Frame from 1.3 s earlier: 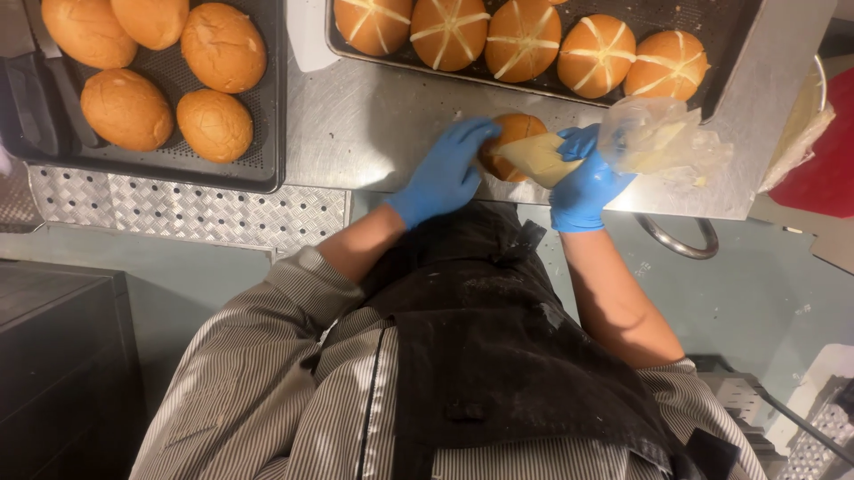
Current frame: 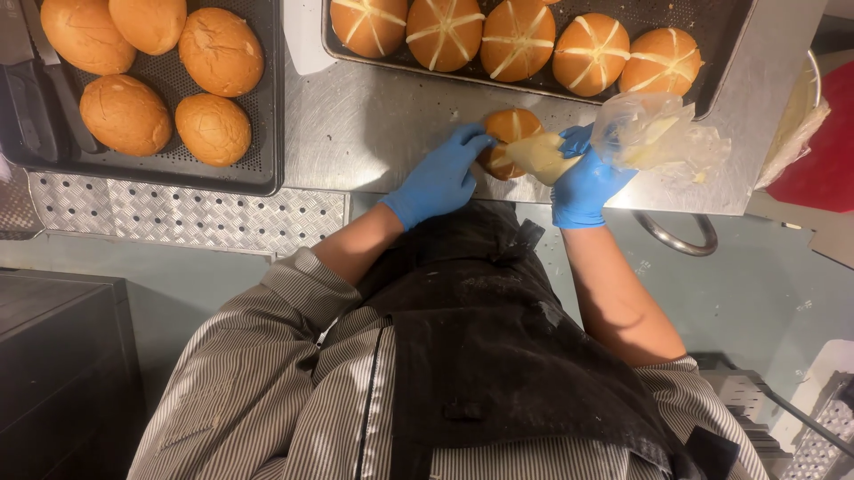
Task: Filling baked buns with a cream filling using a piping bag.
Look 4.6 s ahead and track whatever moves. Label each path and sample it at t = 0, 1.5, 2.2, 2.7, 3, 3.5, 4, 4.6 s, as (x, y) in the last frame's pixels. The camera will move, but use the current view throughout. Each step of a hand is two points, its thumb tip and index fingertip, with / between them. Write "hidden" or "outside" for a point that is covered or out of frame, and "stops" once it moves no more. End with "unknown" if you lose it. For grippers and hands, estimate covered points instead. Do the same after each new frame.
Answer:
piping bag of cream: (587, 149) (710, 172) (845, 145) (844, 141) (846, 138) (833, 141) (726, 142) (620, 190)
round scored bun: (511, 143) (509, 143) outside outside stops
round scored bun: hidden outside outside outside outside (598, 86) (474, 147) (474, 154)
left hand: (466, 171)/(491, 142) (494, 155)/(490, 136) outside outside outside (556, 140)/(589, 56) (468, 189)/(464, 140) (460, 203)/(467, 159)
right hand: (603, 126)/(610, 116) (783, 171)/(733, 139) outside outside outside outside (809, 122)/(749, 134) (693, 172)/(638, 169)

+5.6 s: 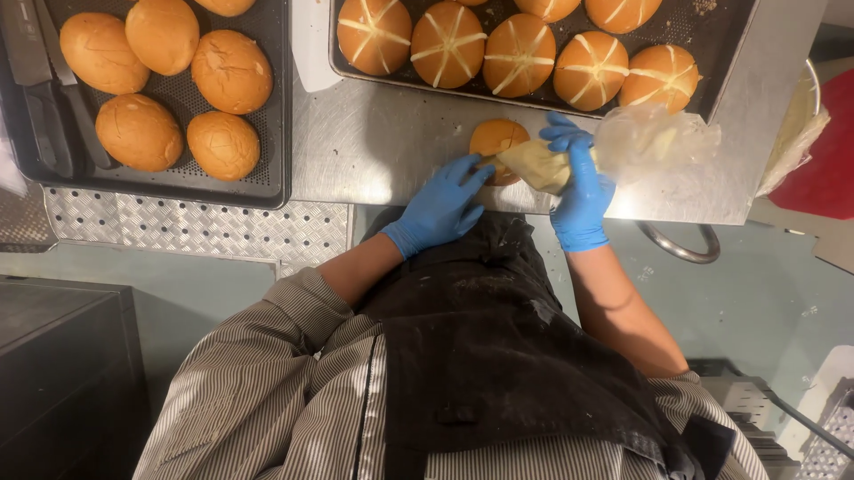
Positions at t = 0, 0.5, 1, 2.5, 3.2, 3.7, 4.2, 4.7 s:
piping bag of cream: (584, 157) (570, 146) (582, 148) (583, 150) (576, 153) (578, 158) (575, 159) (581, 163)
round scored bun: (499, 149) (497, 151) (499, 153) (503, 161) (504, 159) (502, 165) stops
left hand: (478, 211)/(486, 166) (475, 206)/(471, 173) (473, 176)/(489, 139) (468, 170)/(497, 146) (457, 186)/(469, 159) (465, 177)/(489, 158) (460, 201)/(478, 174) (463, 175)/(489, 156)
right hand: (582, 140)/(563, 152) (572, 127)/(558, 152) (591, 124)/(579, 146) (580, 135)/(590, 118) (579, 134)/(599, 114) (576, 148)/(582, 135) (579, 147)/(591, 129) (582, 152)/(609, 131)

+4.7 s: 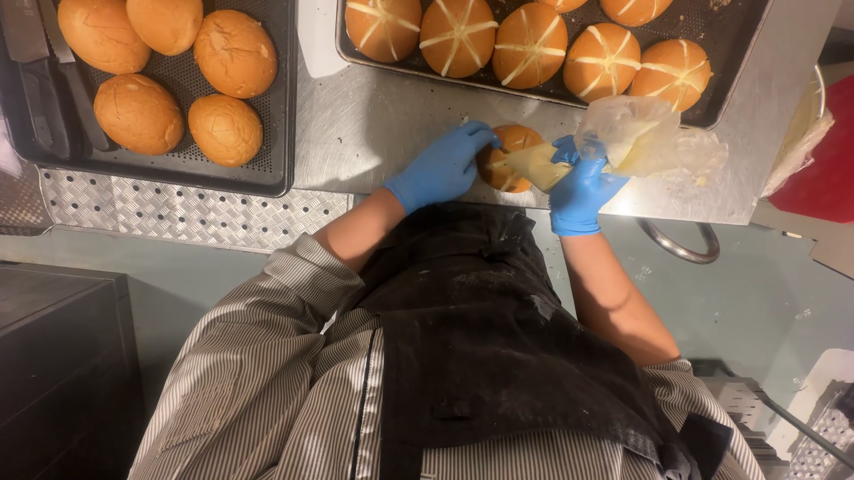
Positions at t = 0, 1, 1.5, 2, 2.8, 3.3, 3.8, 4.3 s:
piping bag of cream: (590, 155) (593, 156) (591, 160) (581, 154) (627, 164) (627, 145) (752, 137) outside
round scored bun: (511, 157) (519, 151) (519, 154) (511, 152) (510, 155) (511, 150) (526, 137) (641, 18)
left hand: (469, 164)/(495, 146) (473, 156)/(500, 140) (477, 166)/(505, 143) (468, 194)/(475, 159) (480, 175)/(485, 153) (486, 169)/(495, 151) (498, 157)/(500, 125) (571, 47)/outside
right hand: (591, 144)/(619, 122) (594, 148)/(616, 127) (590, 152)/(606, 132) (584, 143)/(596, 122) (641, 138)/(641, 138) (648, 115)/(637, 118) (825, 104)/(767, 103) outside

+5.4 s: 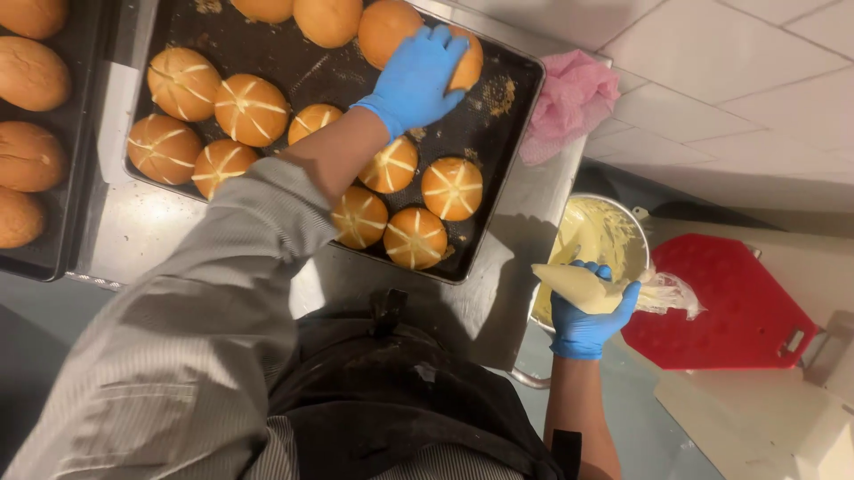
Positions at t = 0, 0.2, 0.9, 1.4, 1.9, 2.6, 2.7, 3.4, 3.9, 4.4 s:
piping bag of cream: (595, 291) (599, 294) (625, 324) (504, 316) (406, 320) (377, 305) (372, 310) (339, 311) (349, 306) (349, 311)
round scored bun: hidden outside outside (233, 268) (282, 290) (280, 289) (278, 294) stops
left hand: (454, 98)/(465, 54) (411, 39)/outside (227, 12)/outside (259, 284)/(249, 226) (283, 326)/(285, 286) (292, 317)/(292, 286) (291, 322)/(290, 289) (280, 334)/(282, 300) (277, 292)/(298, 265) (267, 314)/(289, 291)
right hand: (640, 284)/(608, 276) (642, 288)/(611, 277) (674, 335)/(642, 316) (555, 313)/(519, 305) (448, 305)/(414, 303) (411, 293)/(385, 290) (403, 296)/(380, 291) (341, 295)/(331, 303) (353, 289)/(340, 301) (353, 293)/(340, 304)

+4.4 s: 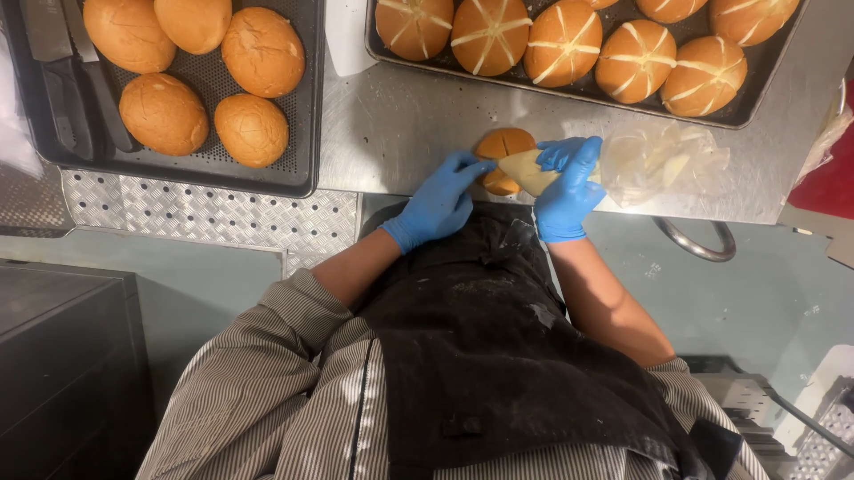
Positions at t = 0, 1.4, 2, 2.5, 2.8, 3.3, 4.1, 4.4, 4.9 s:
piping bag of cream: (579, 168) (572, 162) (585, 157) (577, 159) (581, 164) (584, 160) (584, 162) (577, 158) (594, 157)
left hand: (463, 194)/(490, 165) (462, 187)/(481, 155) (465, 183)/(493, 158) (466, 179)/(486, 141) (476, 167)/(507, 145) (474, 202)/(485, 173) (471, 175)/(493, 155) (470, 189)/(481, 158) (482, 189)/(489, 167)
right hand: (594, 142)/(560, 166) (586, 131)/(562, 154) (602, 127)/(569, 153) (590, 126)/(562, 151) (596, 136)/(565, 155) (601, 126)/(568, 152) (586, 130)/(558, 150) (579, 127)/(553, 145) (612, 121)/(591, 140)

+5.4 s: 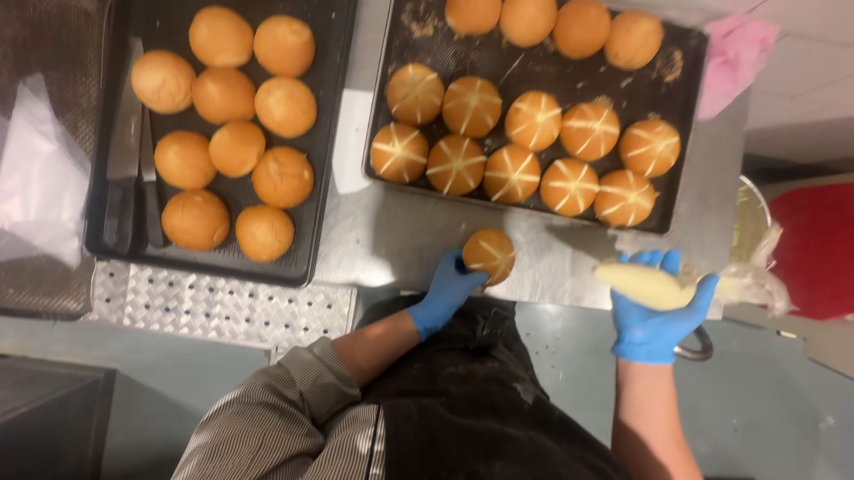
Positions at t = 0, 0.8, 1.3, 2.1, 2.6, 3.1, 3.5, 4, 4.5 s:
piping bag of cream: (662, 288) (754, 284) (771, 301) (777, 312) (761, 311) (683, 274) (621, 283) (570, 273) (549, 257)
round scored bun: (488, 256) outside (501, 10) (445, 46) (445, 46) (445, 46) hidden hidden hidden
round scored bun: (474, 11) (474, 11) (474, 11) (474, 11) (542, 44) (500, 259) (496, 263) (492, 263) (488, 261)
left hand: (484, 274)/(483, 261) (372, 5)/outside (457, 8)/(471, 1) (480, 32)/(474, 6) (519, 90)/(532, 20) (492, 290)/(496, 234) (481, 306)/(482, 265) (479, 308)/(484, 274) (477, 312)/(488, 278)
right hand: (722, 278)/(673, 273) (817, 282)/(771, 275) (838, 301)/(789, 291) (850, 311)/(798, 300) (830, 305)/(787, 290) (745, 254)/(699, 258) (670, 264)/(634, 258) (594, 254)/(580, 255) (531, 247)/(526, 250)

